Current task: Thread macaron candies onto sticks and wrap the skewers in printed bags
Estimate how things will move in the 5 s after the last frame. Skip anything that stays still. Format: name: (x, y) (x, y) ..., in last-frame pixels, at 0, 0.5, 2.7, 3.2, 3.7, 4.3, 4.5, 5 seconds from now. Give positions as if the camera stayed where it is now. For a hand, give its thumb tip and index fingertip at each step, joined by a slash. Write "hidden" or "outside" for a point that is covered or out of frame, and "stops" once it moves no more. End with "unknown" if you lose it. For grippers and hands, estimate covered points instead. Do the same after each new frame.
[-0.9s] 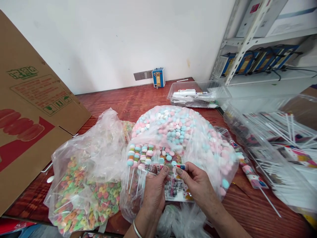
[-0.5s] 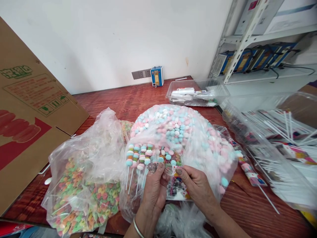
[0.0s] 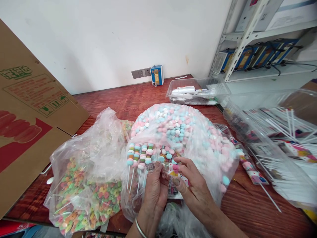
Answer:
clear printed candy bag: (167, 169) (169, 172) (138, 165) (147, 167) (148, 161) (158, 164) (160, 163) (163, 161)
macaron candy skewer: (149, 155) (149, 155) (172, 179) (174, 185) (175, 177) (171, 173) (170, 173) (170, 170)
left hand: (160, 161)/(159, 165) (161, 162)/(165, 162) (135, 158)/(136, 159) (141, 157)/(143, 165) (150, 153)/(147, 153) (152, 149)/(153, 148) (152, 148)/(155, 148) (157, 148)/(162, 150)
right hand: (176, 176)/(170, 170) (172, 182)/(169, 179) (205, 206)/(194, 195) (205, 194)/(200, 208) (202, 199)/(201, 202) (192, 191)/(188, 201) (192, 198)/(187, 192) (185, 182)/(181, 197)

